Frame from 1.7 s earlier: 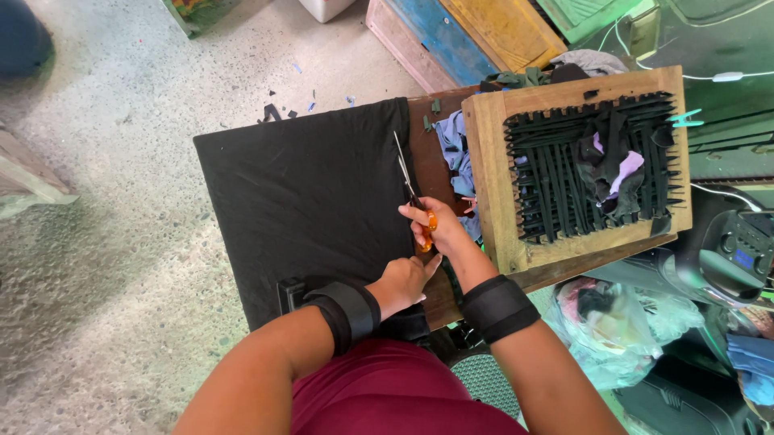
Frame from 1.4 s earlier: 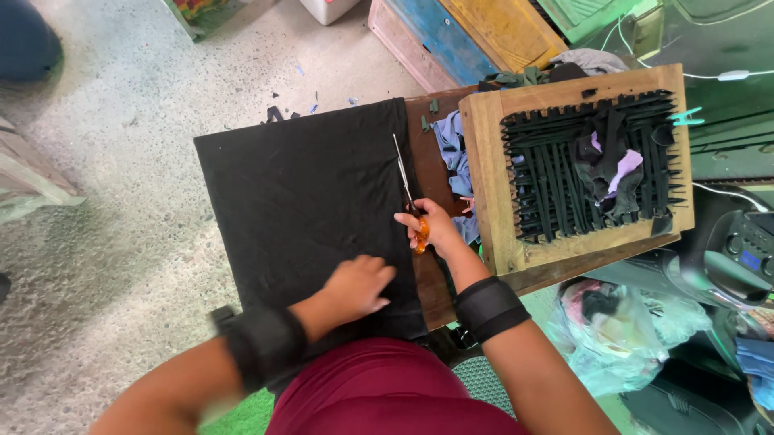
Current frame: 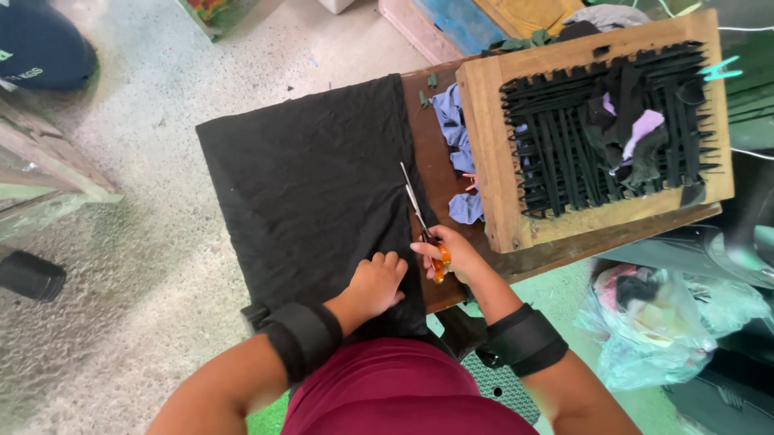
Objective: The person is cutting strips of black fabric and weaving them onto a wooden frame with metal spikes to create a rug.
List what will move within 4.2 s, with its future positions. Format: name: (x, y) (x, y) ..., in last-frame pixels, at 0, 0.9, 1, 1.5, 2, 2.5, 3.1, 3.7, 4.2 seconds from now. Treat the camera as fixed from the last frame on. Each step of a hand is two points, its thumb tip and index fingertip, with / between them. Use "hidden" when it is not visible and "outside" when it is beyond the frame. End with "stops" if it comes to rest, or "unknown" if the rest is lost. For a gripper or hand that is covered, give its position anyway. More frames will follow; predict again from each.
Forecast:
orange-handled scissors: (423, 227) (416, 227) (416, 228) (411, 217) (408, 207) (408, 199) (403, 183) (400, 174) (394, 165)
black fabric sheet: (317, 203) (311, 204) (312, 202) (307, 202) (306, 197) stops
left hand: (402, 298)/(401, 271) (416, 254)/(413, 243) (414, 251)/(415, 243) (417, 255)/(416, 255) (415, 259)/(413, 253) (421, 261)/(413, 252) (420, 264)/(413, 244) (419, 264)/(422, 226) (420, 267)/(428, 226)
right hand: (413, 247)/(422, 245) (403, 242)/(416, 237) (402, 242)/(416, 236) (399, 231)/(415, 226) (396, 217)/(411, 214) (394, 210)/(409, 207) (389, 194)/(406, 190) (386, 186)/(401, 181) (382, 177)/(396, 172)

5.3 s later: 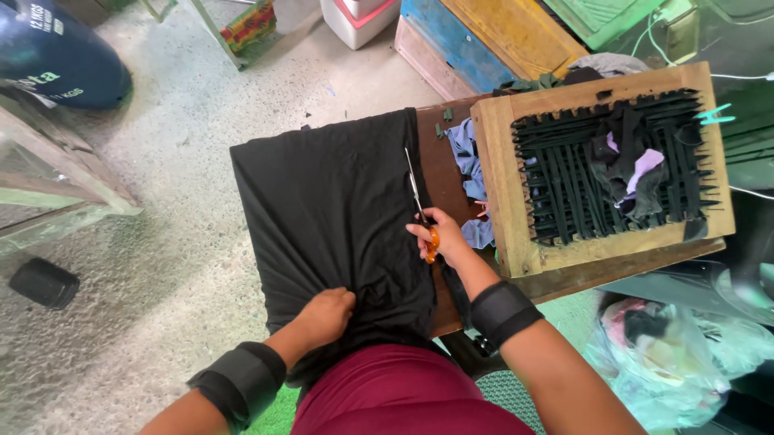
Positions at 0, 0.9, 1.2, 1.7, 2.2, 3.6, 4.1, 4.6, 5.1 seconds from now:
orange-handled scissors: (421, 211) (432, 246) (433, 246) (433, 244) (426, 239) (421, 215) (422, 210) (419, 202) (425, 197)
black fabric sheet: (336, 232) (340, 230) (337, 226) (332, 226) (328, 221) (324, 213) (326, 215) (326, 217) (332, 210)
left hand: (345, 307)/(347, 303) (405, 256)/(410, 252) (397, 184)/(403, 151) (416, 271)/(423, 235) (429, 267)/(435, 231) (423, 278)/(422, 267) (435, 280)/(430, 258) (436, 284)/(437, 249) (416, 271)/(424, 236)
right hand: (408, 226)/(416, 219) (423, 267)/(430, 253) (422, 264)/(429, 253) (424, 262)/(434, 263) (413, 253)/(425, 252) (408, 229)/(424, 225) (409, 223)/(423, 221) (406, 215)/(421, 212) (413, 208)/(427, 203)

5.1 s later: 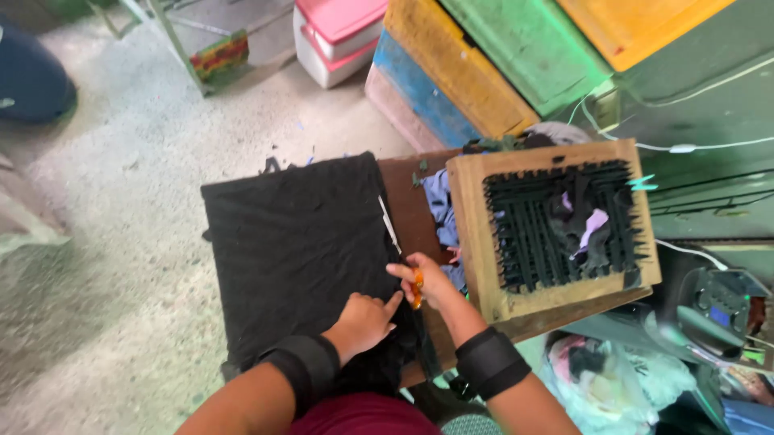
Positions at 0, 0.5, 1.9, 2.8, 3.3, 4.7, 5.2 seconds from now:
orange-handled scissors: (400, 256) (386, 260) (382, 246) (381, 239) (373, 233) (369, 211) (368, 204)
black fabric sheet: (307, 268) (290, 267) (293, 275) (296, 281) (293, 282) (300, 282) (302, 280)
left hand: (392, 330)/(399, 294) (375, 293)/(379, 254) (382, 300)/(381, 267) (382, 306)/(384, 274) (381, 309)/(382, 283) (390, 309)/(399, 269) (389, 309)/(400, 269)
right hand: (390, 268)/(401, 261) (375, 277)/(388, 273) (372, 259)/(384, 257) (370, 250)/(380, 247) (363, 245)/(374, 243) (356, 218)/(368, 217) (356, 214)/(367, 213)

